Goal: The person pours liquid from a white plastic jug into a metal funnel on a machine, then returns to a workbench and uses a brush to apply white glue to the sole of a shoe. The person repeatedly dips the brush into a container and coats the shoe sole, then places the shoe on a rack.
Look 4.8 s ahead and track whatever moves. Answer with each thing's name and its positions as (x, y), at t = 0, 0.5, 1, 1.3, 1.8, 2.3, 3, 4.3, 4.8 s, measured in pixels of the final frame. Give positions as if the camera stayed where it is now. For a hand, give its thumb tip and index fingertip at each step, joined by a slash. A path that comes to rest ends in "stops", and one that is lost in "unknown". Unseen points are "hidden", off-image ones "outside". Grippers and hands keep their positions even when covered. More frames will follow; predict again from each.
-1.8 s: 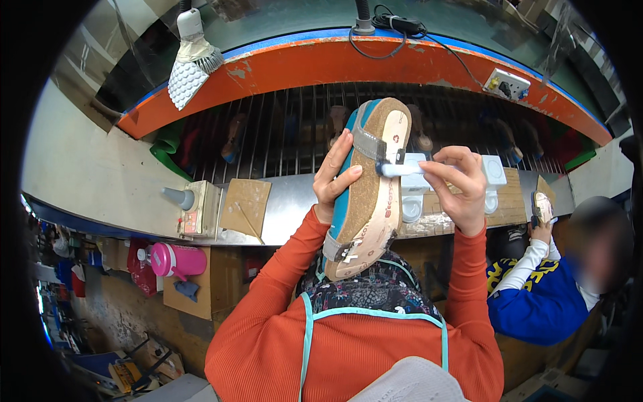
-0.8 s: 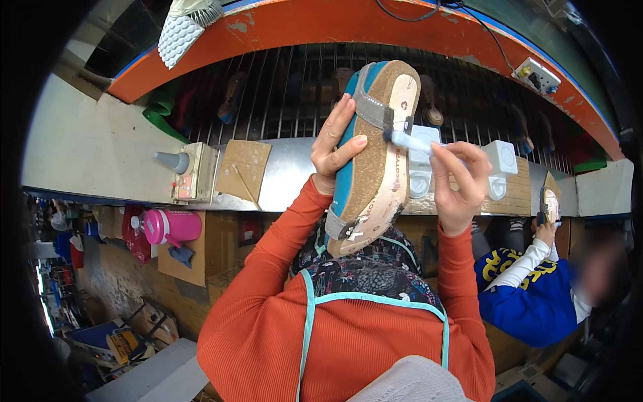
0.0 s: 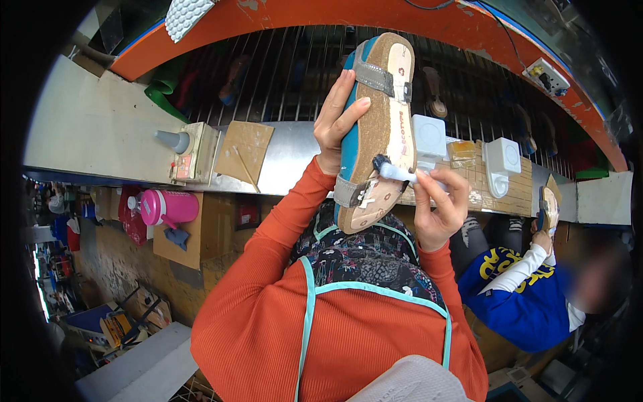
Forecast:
teal cork-soled sandal with grey straps: (376, 133) (387, 133) (381, 142) (375, 141) (367, 134) (370, 134) (361, 151) (337, 151) (293, 164)
white glue brush: (404, 175) (440, 138) (411, 175) (411, 151) (402, 180) (408, 170) (379, 202) (436, 186) (429, 183)
left hand: (385, 130)/(368, 102) (399, 131)/(378, 95) (382, 135)/(374, 107) (376, 133)/(370, 106) (368, 128)/(359, 99) (366, 126)/(356, 97) (367, 148)/(367, 114) (361, 181)/(354, 135) (251, 138)/(328, 120)
right hand: (411, 183)/(418, 172) (442, 161)/(448, 149) (418, 189)/(419, 178) (422, 165)/(423, 153) (411, 189)/(408, 179) (411, 190)/(418, 177) (396, 207)/(396, 200) (439, 202)/(442, 196) (436, 188)/(437, 187)

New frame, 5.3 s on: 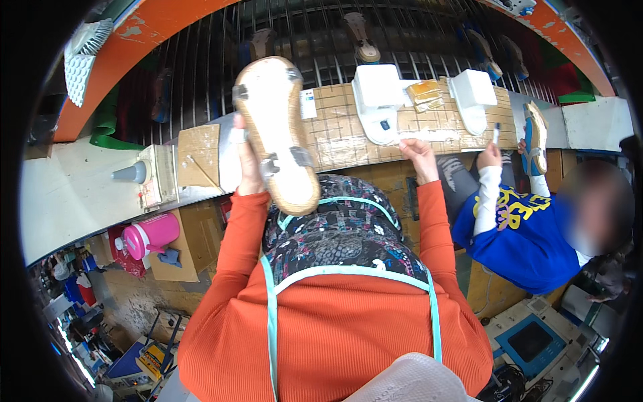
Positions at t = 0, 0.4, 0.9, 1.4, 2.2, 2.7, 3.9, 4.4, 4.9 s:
teal cork-soled sandal with grey straps: (276, 134) (311, 120) (280, 122) (262, 124) (269, 111) (260, 114) (216, 123) (225, 120) (224, 132)
white glue brush: (396, 137) (361, 110) (331, 74) (330, 85) (322, 117) (321, 143) (290, 160) (277, 163) (274, 187)
left hand: (227, 118)/(264, 101) (281, 106)/(323, 97) (289, 122)/(305, 110) (263, 101)/(303, 95) (244, 68)/(283, 55) (233, 67)/(274, 51) (182, 110)/(214, 87) (192, 98)/(227, 76) (199, 98)/(242, 77)
right hand: (400, 143)/(399, 143) (378, 124)/(379, 108) (347, 90)/(349, 75) (346, 94)/(343, 78) (344, 123)/(338, 109) (342, 140)/(335, 129) (306, 157)/(299, 147) (301, 161)/(284, 155) (293, 182)/(276, 176)

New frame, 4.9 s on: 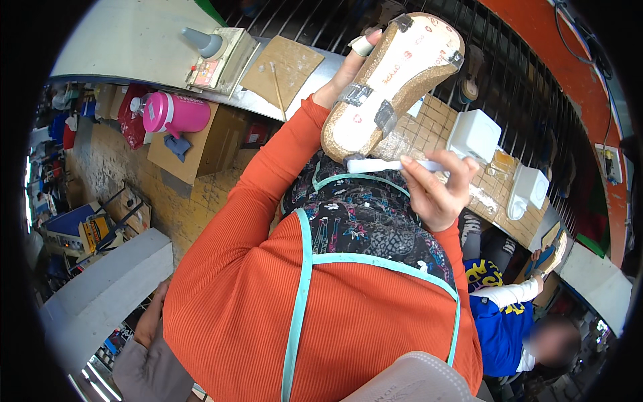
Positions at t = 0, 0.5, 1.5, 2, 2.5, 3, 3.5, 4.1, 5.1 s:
teal cork-soled sandal with grey straps: (392, 85) (387, 83) (323, 37) (293, 20) (304, 14) outside stops
teal cork-soled sandal with grey straps: (469, 80) (469, 80) (469, 80) (469, 80) (467, 70) (458, 92) (484, 154) (531, 229) (510, 223)
white glue brush: (387, 165) (391, 148) (398, 52) (427, 66) (461, 85) (498, 112) (461, 188) (457, 177) (512, 161)
left hand: (375, 31)/(413, 47) (363, 35)/(412, 54) (292, 39)/(332, 49) (275, 9)/(299, 11) (284, 21)/(301, 28) (413, 88)/(433, 101) (397, 150)/(410, 79) (437, 161)/(416, 62) (461, 169)/(472, 161)
right hand: (401, 171)/(405, 161) (402, 155)/(406, 145) (394, 58)/(393, 73) (350, 37)/(374, 35) (449, 81)/(471, 88) (462, 128)/(480, 132) (462, 199)/(463, 200) (462, 187)/(457, 189) (507, 187)/(516, 182)

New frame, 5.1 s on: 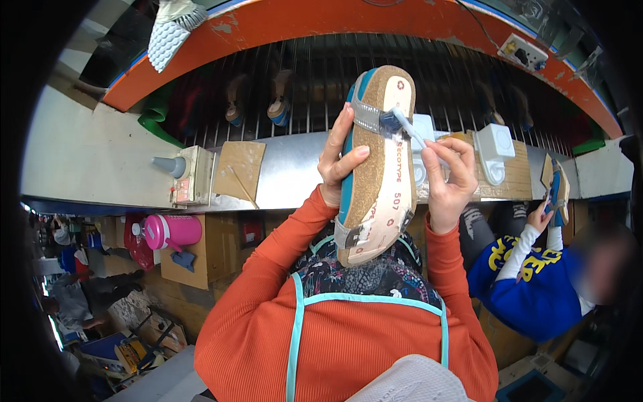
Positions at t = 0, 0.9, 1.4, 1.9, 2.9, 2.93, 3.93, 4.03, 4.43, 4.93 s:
teal cork-soled sandal with grey straps: (378, 166) (354, 152) (352, 149) (347, 148) (332, 136) (334, 136) (335, 120) (335, 118) (336, 117) (331, 122)
white glue brush: (410, 129) (407, 110) (416, 113) (394, 148) (385, 163) (387, 161) (381, 179) (391, 155) (395, 129) (394, 180)
left hand: (379, 167)/(367, 153) (372, 156)/(358, 138) (371, 152)/(357, 133) (361, 153)/(348, 138) (352, 143)/(338, 123) (353, 143)/(338, 123) (354, 126)/(339, 102) (354, 124)/(338, 101) (358, 129)/(333, 102) (348, 131)/(328, 104)
right hand: (423, 152)/(427, 141) (424, 124)/(428, 110) (433, 130)/(438, 116) (411, 161)/(414, 148) (399, 172)/(401, 158) (401, 167)/(403, 153) (400, 180)/(405, 166) (402, 172)/(409, 156) (412, 148)/(413, 137) (406, 190)/(406, 179)

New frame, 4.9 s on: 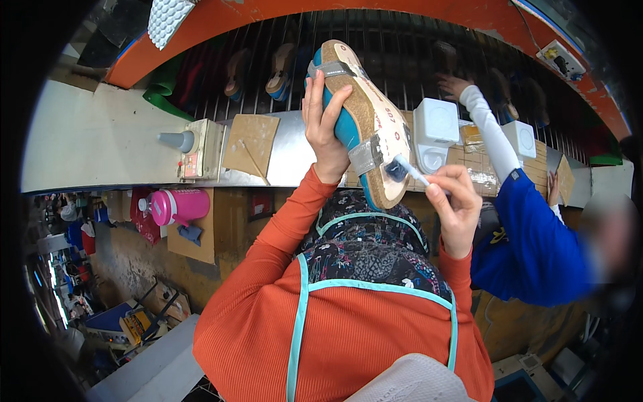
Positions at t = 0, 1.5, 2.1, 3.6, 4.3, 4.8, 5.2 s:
teal cork-soled sandal with grey straps: (364, 125) (378, 116) (378, 133) (348, 144) (287, 162) (375, 135) (388, 147)
white glue brush: (415, 174) (419, 167) (412, 183) (447, 179) (440, 173) (444, 143) (413, 134)
left hand: (370, 116)/(351, 87) (366, 101)/(358, 74) (386, 128)/(369, 88) (383, 172)/(366, 116) (268, 137)/(317, 108) (337, 106)/(376, 105) (360, 129)/(380, 116)
right hand: (427, 185)/(427, 174) (428, 187)/(438, 173) (420, 198)/(430, 186) (451, 197)/(455, 191) (449, 179)/(449, 181) (452, 161)/(458, 152) (423, 153)/(432, 141)

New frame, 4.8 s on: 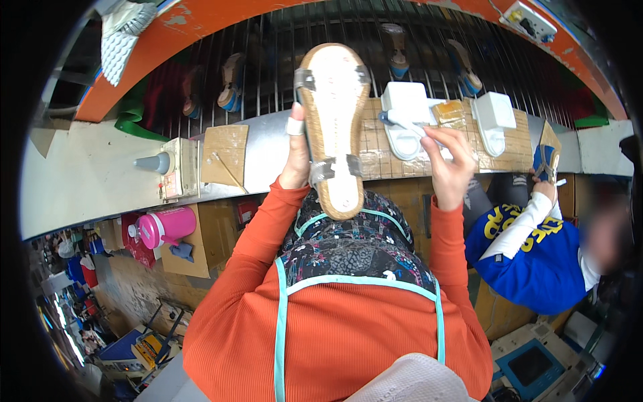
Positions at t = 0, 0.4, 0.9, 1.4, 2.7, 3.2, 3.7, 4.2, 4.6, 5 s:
teal cork-soled sandal with grey straps: (334, 129) (345, 140) (326, 139) (334, 131) (325, 107) (289, 116) (274, 121) (236, 130) (201, 177) (211, 165)
white glue brush: (410, 126) (370, 122) (345, 81) (367, 96) (359, 147) (348, 159) (332, 163) (295, 183) (250, 199) (256, 195)
left hand: (289, 107)/(333, 98) (311, 127)/(336, 110) (301, 137)/(310, 109) (299, 101)/(331, 100) (286, 62)/(327, 59) (243, 94)/(279, 84) (227, 107)/(258, 92) (183, 121)/(218, 95) (162, 189)/(173, 149) (171, 169)/(188, 132)
right hand: (420, 144)/(426, 133) (383, 140)/(390, 126) (367, 102)/(372, 87) (384, 109)/(387, 93) (378, 149)/(380, 135) (364, 168)/(364, 156) (347, 173)/(350, 161) (313, 175)/(302, 169) (263, 180)/(246, 181) (278, 188)/(261, 188)

